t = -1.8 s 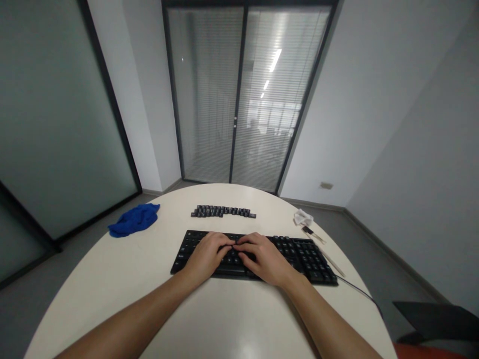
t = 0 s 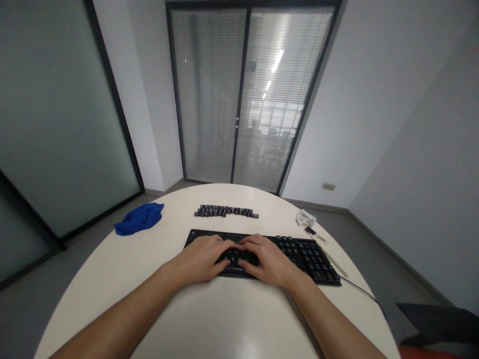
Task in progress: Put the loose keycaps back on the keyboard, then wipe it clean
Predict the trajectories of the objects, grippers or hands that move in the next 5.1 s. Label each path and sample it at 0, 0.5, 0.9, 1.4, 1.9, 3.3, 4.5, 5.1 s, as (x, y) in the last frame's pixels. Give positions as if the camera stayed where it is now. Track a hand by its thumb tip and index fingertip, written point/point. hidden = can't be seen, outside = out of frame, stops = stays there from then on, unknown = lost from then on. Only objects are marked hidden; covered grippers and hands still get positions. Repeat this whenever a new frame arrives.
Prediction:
black keycap: (224, 215) (224, 215) (224, 215) (224, 215) (224, 215) hidden (230, 243) (231, 244)
left hand: (229, 260)/(238, 248) (228, 261)/(238, 247) (230, 270)/(239, 250) (231, 273)/(239, 253) (234, 268)/(240, 250) (224, 213)/(225, 215) (229, 245)/(233, 242) (229, 246)/(233, 244)
right hand: (241, 263)/(236, 251) (240, 263)/(235, 250) (240, 264)/(234, 251) (242, 266)/(236, 251) (242, 273)/(239, 251) (242, 275)/(239, 253) (243, 271)/(239, 253) (247, 251)/(239, 254)

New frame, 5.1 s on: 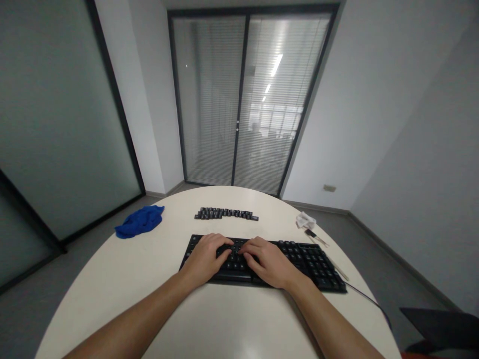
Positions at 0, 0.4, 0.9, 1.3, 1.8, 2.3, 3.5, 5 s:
left hand: (229, 250)/(233, 247) (229, 250)/(234, 247) (229, 252)/(232, 245) (228, 248)/(231, 246) (228, 249)/(230, 248) (229, 252)/(232, 253) (218, 286)/(234, 253) (217, 279)/(236, 252)
right hand: (247, 254)/(239, 257) (246, 247)/(241, 257) (240, 259)/(230, 249) (240, 260)/(230, 246) (240, 260)/(230, 246) (241, 260)/(233, 251) (234, 288)/(233, 257) (233, 281)/(231, 254)

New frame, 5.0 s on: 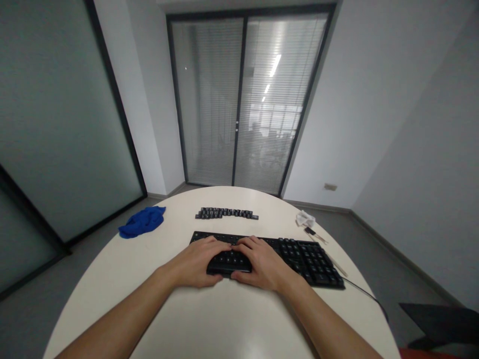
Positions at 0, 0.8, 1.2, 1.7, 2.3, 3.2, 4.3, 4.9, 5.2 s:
black keycap: (220, 216) (220, 216) (220, 216) (222, 221) (224, 227) (221, 238) (233, 247) (226, 244) (226, 245)
left hand: (218, 276)/(236, 250) (220, 236)/(222, 235) (216, 220)/(217, 216) (222, 215)/(225, 217) (222, 228)/(226, 226) (220, 240)/(224, 238) (229, 249)/(234, 244) (222, 248)/(228, 244) (223, 248)/(227, 244)
right hand: (233, 278)/(231, 251) (233, 277)/(232, 248) (233, 278)/(231, 249) (233, 279)/(232, 248) (233, 278)/(232, 249) (234, 280)/(232, 250) (236, 251)/(234, 244) (236, 257)/(230, 243) (236, 258)/(230, 244)

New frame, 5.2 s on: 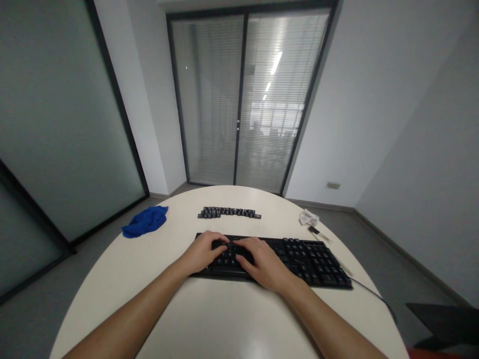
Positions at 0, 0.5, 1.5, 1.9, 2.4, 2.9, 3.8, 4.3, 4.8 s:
left hand: (226, 247)/(230, 243) (227, 247)/(231, 247) (226, 270)/(230, 250) (221, 279)/(228, 257) (219, 274)/(217, 267) (224, 275)/(219, 264) (227, 252)/(225, 254) (214, 230)/(215, 224) (213, 220)/(215, 215)
right hand: (239, 258)/(233, 243) (238, 258)/(232, 245) (235, 279)/(229, 249) (238, 287)/(228, 250) (237, 286)/(228, 252) (236, 285)/(228, 252) (235, 275)/(229, 251) stops

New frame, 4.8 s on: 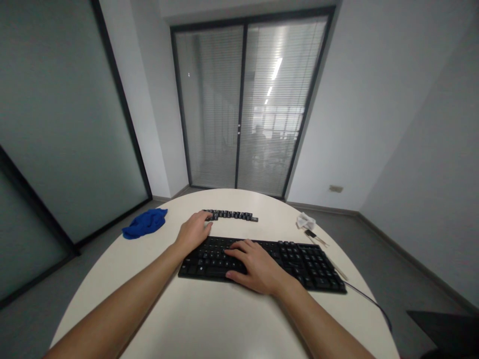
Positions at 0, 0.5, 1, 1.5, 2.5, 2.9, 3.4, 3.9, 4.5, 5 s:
black keycap: (216, 218) (217, 222) (218, 226) (219, 231) (217, 246) (217, 246) (219, 249) (221, 250) hidden hidden
left hand: (210, 223)/(212, 217) (215, 220)/(220, 218) (219, 217)/(223, 218) (218, 233)/(223, 230) (215, 249)/(220, 247) (215, 248)/(218, 244) (216, 249)/(220, 251) (218, 251)/(223, 254) (213, 247)/(218, 239) (213, 276)/(222, 252)
right hand: (228, 276)/(224, 254) (228, 277)/(225, 254) (228, 277)/(225, 253) (227, 278)/(224, 254) (228, 276)/(223, 253) (228, 275)/(223, 253) (227, 275)/(223, 252) (227, 276)/(223, 253) (220, 282)/(218, 249) (220, 281)/(219, 249)

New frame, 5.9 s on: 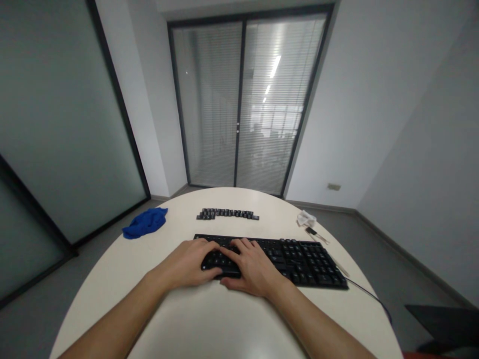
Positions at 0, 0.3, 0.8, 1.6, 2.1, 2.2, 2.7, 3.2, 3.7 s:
black keycap: (213, 217) (213, 217) (213, 217) (217, 215) (217, 235) (215, 238) (214, 245) stops
left hand: (217, 266)/(220, 252) (210, 239)/(213, 241) (208, 223)/(211, 218) (215, 218)/(218, 220) (216, 235)/(220, 233) (214, 240)/(218, 237) (211, 246)/(216, 243) (211, 247)/(216, 246) (210, 247)/(215, 242)

